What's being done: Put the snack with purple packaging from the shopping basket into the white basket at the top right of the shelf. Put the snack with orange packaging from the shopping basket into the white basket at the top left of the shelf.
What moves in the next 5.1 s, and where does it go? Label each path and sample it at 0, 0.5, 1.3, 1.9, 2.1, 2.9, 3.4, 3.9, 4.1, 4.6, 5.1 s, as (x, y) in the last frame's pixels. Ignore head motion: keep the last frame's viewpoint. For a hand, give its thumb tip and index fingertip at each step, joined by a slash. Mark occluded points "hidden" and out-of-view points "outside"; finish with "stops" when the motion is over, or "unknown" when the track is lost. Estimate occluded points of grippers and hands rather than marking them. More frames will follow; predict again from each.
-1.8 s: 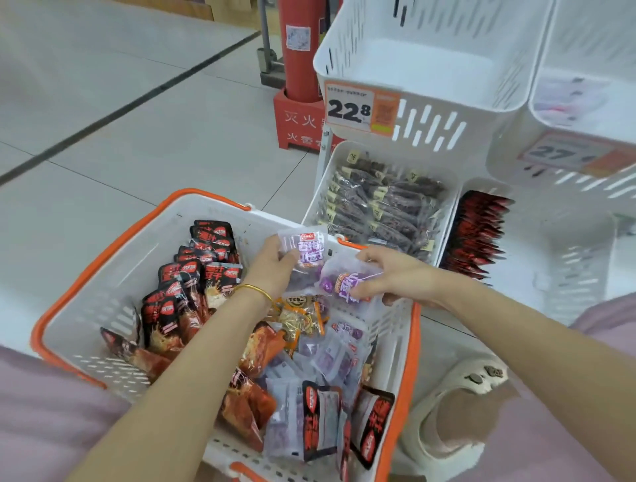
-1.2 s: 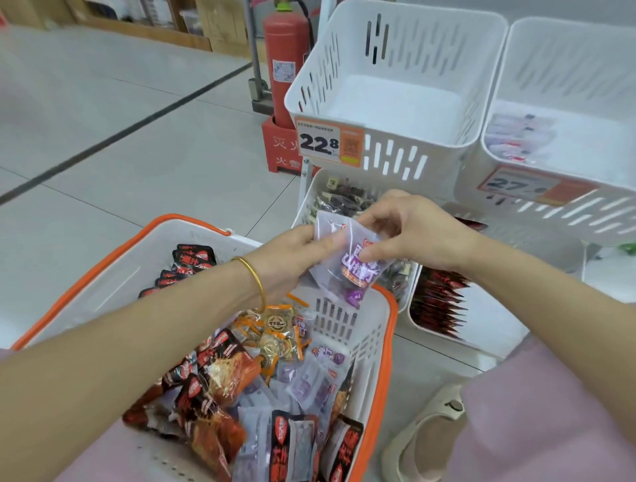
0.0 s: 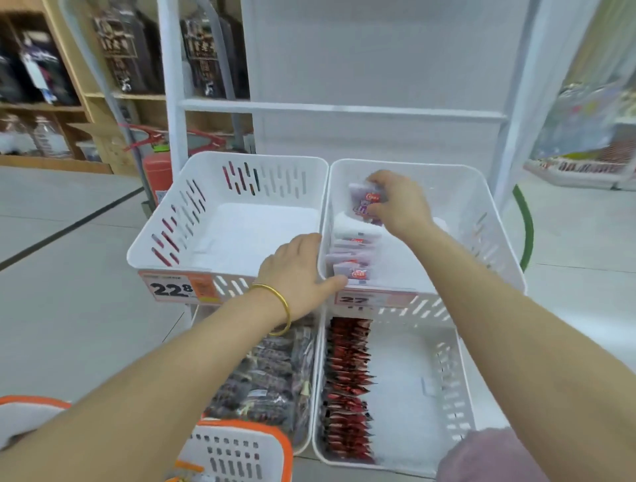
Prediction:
purple snack packets: (366, 202) (348, 220) stops
orange-edged clear snack packets: outside outside outside (157, 476) (149, 458) (137, 436) (163, 422) (180, 375) (184, 356) (188, 246) hidden
left hand: (346, 271)/(323, 229) (307, 278)/(299, 238) outside outside/(115, 470) outside/(107, 474) (93, 431)/(96, 383) (88, 385)/(93, 395) (157, 423)/(148, 369) (160, 396)/(148, 315) (155, 365)/(143, 313) (125, 403)/(121, 353)
right hand: (374, 208)/(368, 182) (371, 212)/(359, 188) outside outside (125, 470)/(128, 474) (126, 416)/(124, 412) (120, 403)/(121, 399) (139, 360)/(169, 325) (146, 357)/(147, 348) (180, 255)/(180, 247) (179, 232)/(168, 235)

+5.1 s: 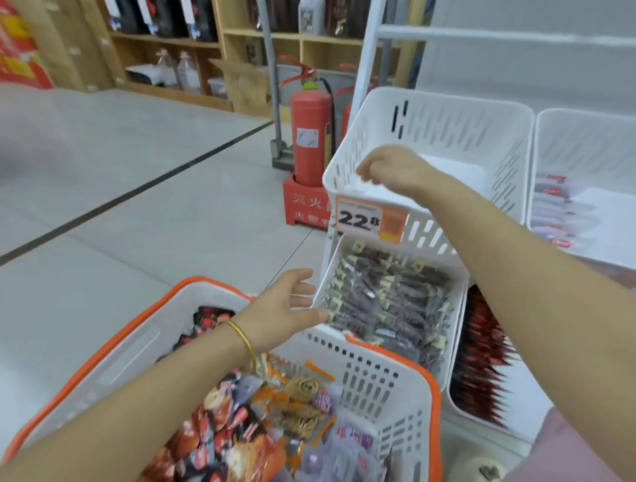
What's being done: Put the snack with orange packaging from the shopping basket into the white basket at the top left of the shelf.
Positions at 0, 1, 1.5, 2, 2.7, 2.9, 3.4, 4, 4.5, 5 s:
orange-edged clear snack packets: (304, 388) (271, 398) (284, 387) (320, 325) (342, 296) (372, 236) (356, 188) (362, 181) stops
orange-edged clear snack packets: hidden hidden hidden (304, 433) (304, 433) (304, 433) (304, 433) (304, 433) (299, 426) (251, 393)
left hand: (327, 309)/(313, 267) (247, 382)/(243, 350) (272, 389)/(261, 350) (302, 322)/(289, 318) (348, 308)/(335, 280) (374, 251)/(345, 214) (343, 242)/(326, 222) (282, 352)/(280, 327) (252, 368)/(252, 347) (258, 404)/(252, 364)
right hand: (375, 167)/(357, 169) (281, 422)/(298, 392) (302, 374)/(308, 384) (353, 331)/(356, 321) (338, 273)/(348, 250) (372, 228)/(373, 212) (356, 198)/(358, 189) (340, 301)/(308, 287) (316, 417)/(315, 420) (269, 377)/(262, 376)

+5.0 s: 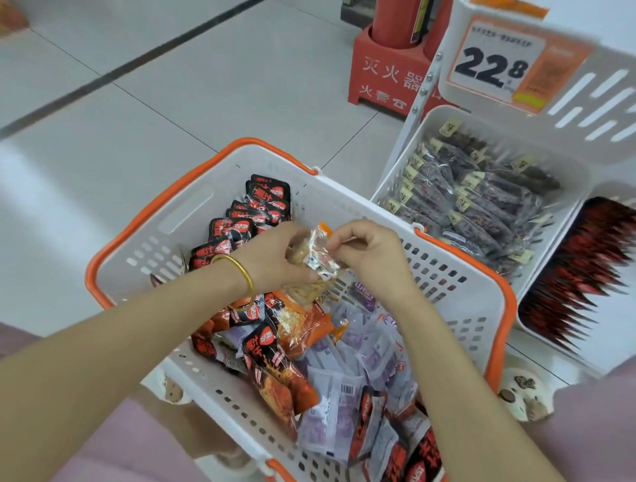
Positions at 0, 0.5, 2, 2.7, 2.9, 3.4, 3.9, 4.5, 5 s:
orange-edged clear snack packets: (313, 260) (268, 249) (567, 59) outside outside stops
black and orange tofu packets: hidden hidden hidden hidden hidden hidden (267, 254) (250, 249) (282, 226)
left hand: (317, 273)/(312, 235) (265, 245)/(244, 247) (551, 102)/(505, 11) (493, 62)/outside (419, 97)/(419, 19) (259, 217)/(263, 181) (196, 226)/(208, 196) (190, 220)/(193, 190) (217, 212)/(221, 182)
right hand: (331, 249)/(327, 246) (317, 266)/(310, 247) (601, 40)/outside (540, 1)/outside outside (326, 263)/(316, 251) (271, 234)/(274, 230) (246, 224)/(245, 220) (306, 200)/(310, 198)

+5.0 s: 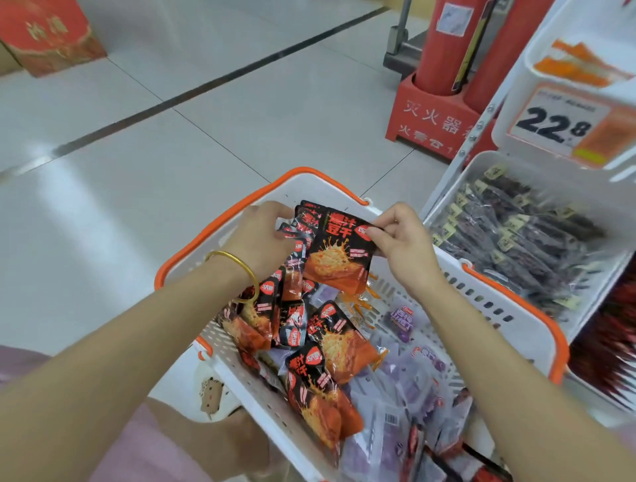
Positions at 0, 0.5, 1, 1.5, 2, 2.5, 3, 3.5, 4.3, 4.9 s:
black and orange tofu packets: (340, 250) (435, 260) outside outside outside outside stops
left hand: (290, 233)/(293, 206) (441, 269)/(427, 242) outside outside outside (479, 302)/(482, 275) (450, 295)/(455, 272) (499, 401)/(531, 411) (567, 431)/(543, 435) (514, 348)/(506, 358)
right hand: (367, 228)/(375, 227) (481, 226)/(491, 211) outside outside outside (544, 325)/(522, 299) (485, 370)/(463, 329) (582, 470)/(543, 441) (613, 442)/(614, 449) (620, 465)/(608, 435)

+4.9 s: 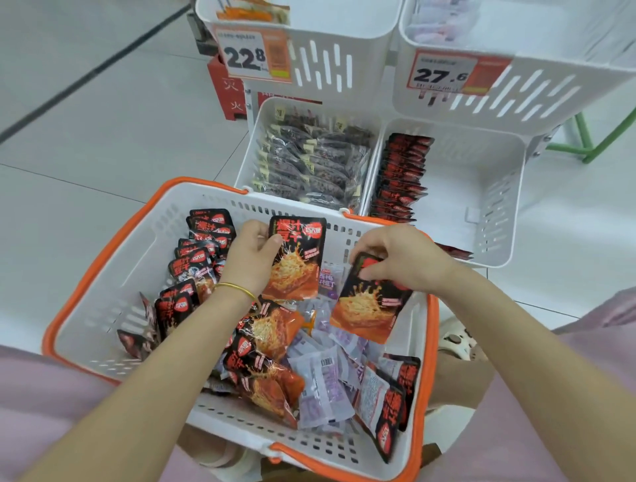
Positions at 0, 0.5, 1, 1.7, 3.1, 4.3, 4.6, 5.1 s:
black and orange tofu packets: (333, 280) (359, 277) (475, 194) hidden (447, 242) stops
black and orange tofu packets: hidden hidden hidden hidden (320, 292) (354, 247) (347, 251) (385, 243)
left hand: (278, 231)/(272, 240) (356, 274)/(346, 236) (405, 236)/(398, 193) (320, 266)/(325, 241) (304, 271)/(303, 267) (358, 277)/(342, 231) (346, 265)/(330, 230) (373, 257)/(369, 219)
right hand: (358, 275)/(348, 260) (346, 238)/(358, 216) (488, 194)/(483, 185) (439, 209)/(418, 195) (361, 278)/(357, 284) (379, 222)/(384, 227) (364, 225)/(381, 222) (390, 244)/(388, 225)

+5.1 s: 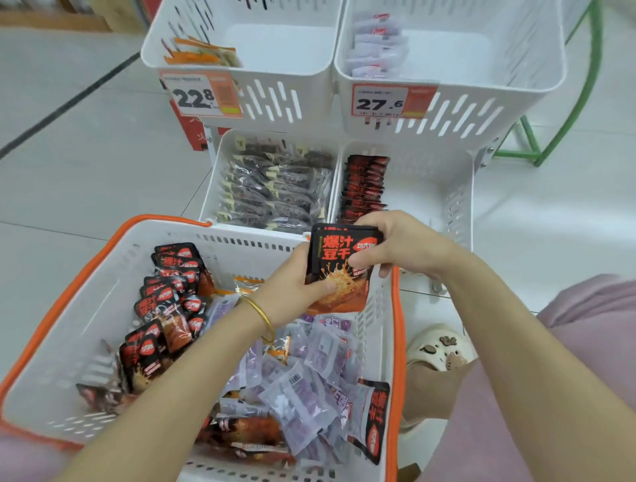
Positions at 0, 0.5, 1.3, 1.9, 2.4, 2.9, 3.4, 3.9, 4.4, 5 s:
black and orange tofu packets: (342, 266) (416, 233) (399, 239) stops
black and orange tofu packets: (370, 419) (370, 419) (370, 419) (370, 419) (370, 419) (373, 421) (347, 409) (323, 368) (317, 323) (313, 292)
left hand: (337, 279)/(330, 242) (363, 270)/(360, 238) (363, 270)/(364, 244) (350, 272)/(350, 246) (289, 296)/(289, 272) (288, 308)/(288, 286) (260, 432)/(255, 457) (263, 385)/(263, 390) (259, 294)/(259, 291) (303, 277)/(284, 268)
right hand: (350, 265)/(346, 248) (426, 242)/(417, 230) (415, 228)/(401, 238) (415, 221)/(407, 239) (382, 215)/(379, 206) (380, 449)/(366, 414) (345, 400)/(345, 401) (315, 347)/(324, 356) (315, 290)/(325, 288) (312, 257)/(321, 254)

